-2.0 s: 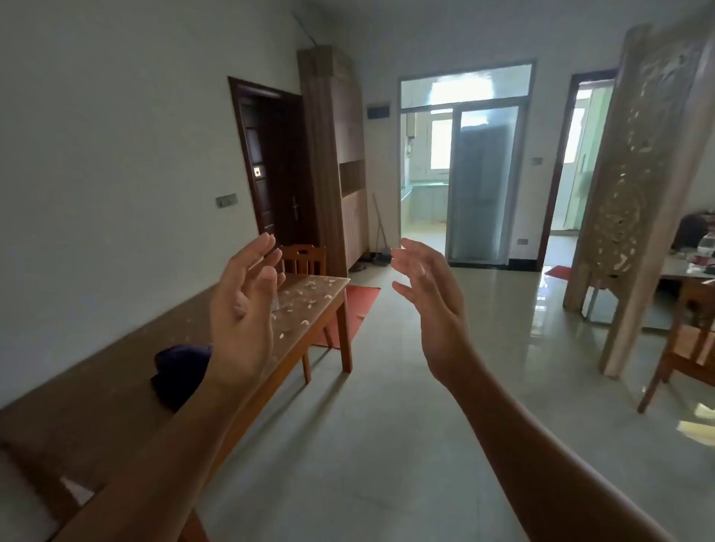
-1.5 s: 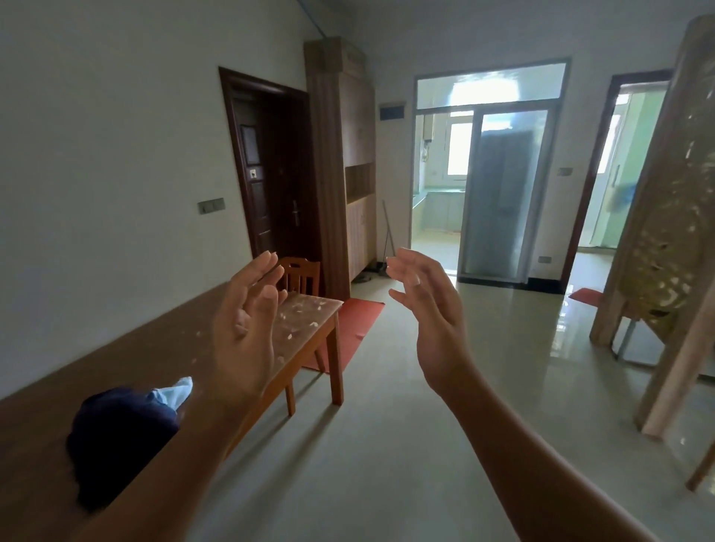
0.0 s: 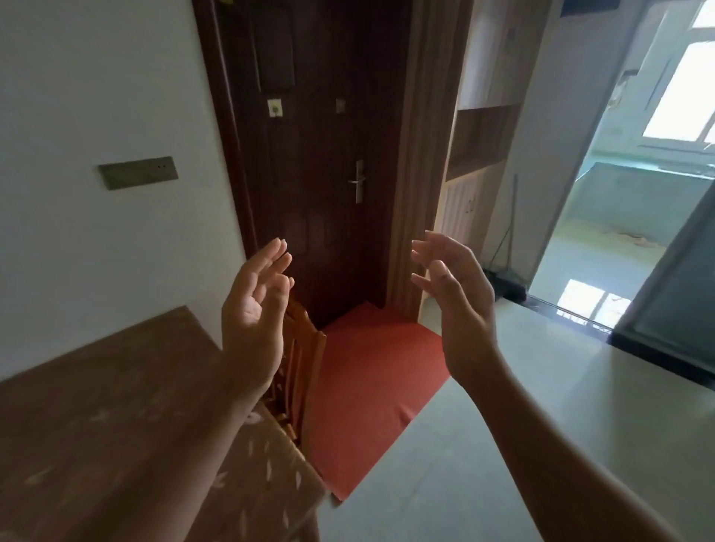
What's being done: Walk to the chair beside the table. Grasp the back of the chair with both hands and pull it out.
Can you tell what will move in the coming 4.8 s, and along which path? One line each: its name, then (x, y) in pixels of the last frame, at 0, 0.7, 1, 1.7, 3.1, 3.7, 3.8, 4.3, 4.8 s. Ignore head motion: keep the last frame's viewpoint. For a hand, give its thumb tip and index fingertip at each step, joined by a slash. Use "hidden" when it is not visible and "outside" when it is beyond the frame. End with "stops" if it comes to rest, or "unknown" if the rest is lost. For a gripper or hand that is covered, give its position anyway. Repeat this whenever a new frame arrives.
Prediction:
wooden chair: (297, 374) (297, 374) (297, 374) (297, 374) (276, 354) (296, 328) (294, 326) (309, 314) (351, 302)
left hand: (281, 272)/(280, 241) (315, 184)/(302, 177) (319, 183)/(301, 180) (285, 202)/(266, 207) (310, 337)/(301, 339) (321, 306)/(318, 307) (315, 305)/(312, 307) (313, 301)/(306, 302) (356, 291)/(348, 292)
right hand: (434, 256)/(426, 233) (361, 171)/(350, 167) (343, 164)/(329, 163) (281, 175)/(265, 181) (272, 297)/(271, 300) (287, 277)/(284, 280) (284, 276)/(279, 279) (285, 264)/(274, 268) (329, 251)/(319, 253)

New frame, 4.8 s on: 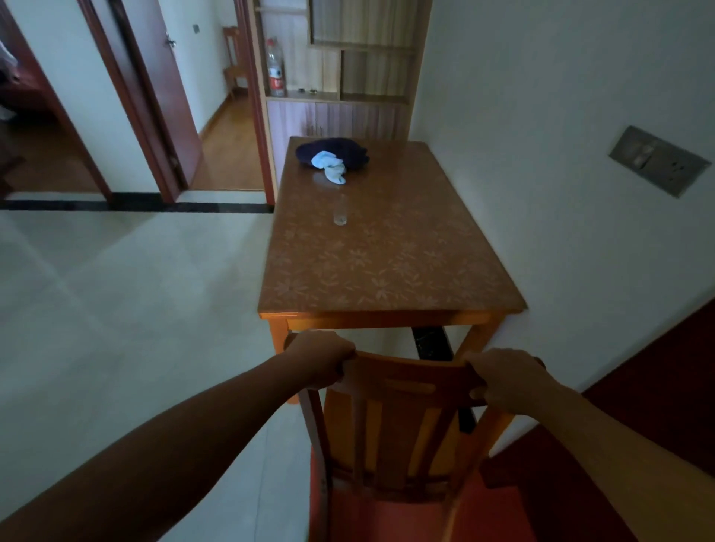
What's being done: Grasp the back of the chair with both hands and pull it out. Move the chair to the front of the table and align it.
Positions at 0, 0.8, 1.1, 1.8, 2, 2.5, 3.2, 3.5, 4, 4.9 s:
wooden chair: (393, 441) (204, 500) (121, 470) (111, 310) (121, 280) (144, 230) (161, 197) (151, 191) (135, 192) (119, 204)
left hand: (339, 365)/(346, 354) (15, 479)/(22, 450) outside outside (0, 189)/outside (76, 143)/(76, 137) (125, 118)/(129, 116) (121, 110)/(118, 106) (116, 118)/(113, 111) (80, 138)/(83, 135)
right hand: (467, 389)/(462, 367) (197, 430)/(190, 397) (97, 379)/(92, 353) (85, 209)/(85, 197) (97, 188)/(95, 178) (126, 150)/(124, 142) (132, 135)/(129, 130) (113, 130)/(114, 125) (89, 132)/(86, 124) (47, 152)/(46, 149)

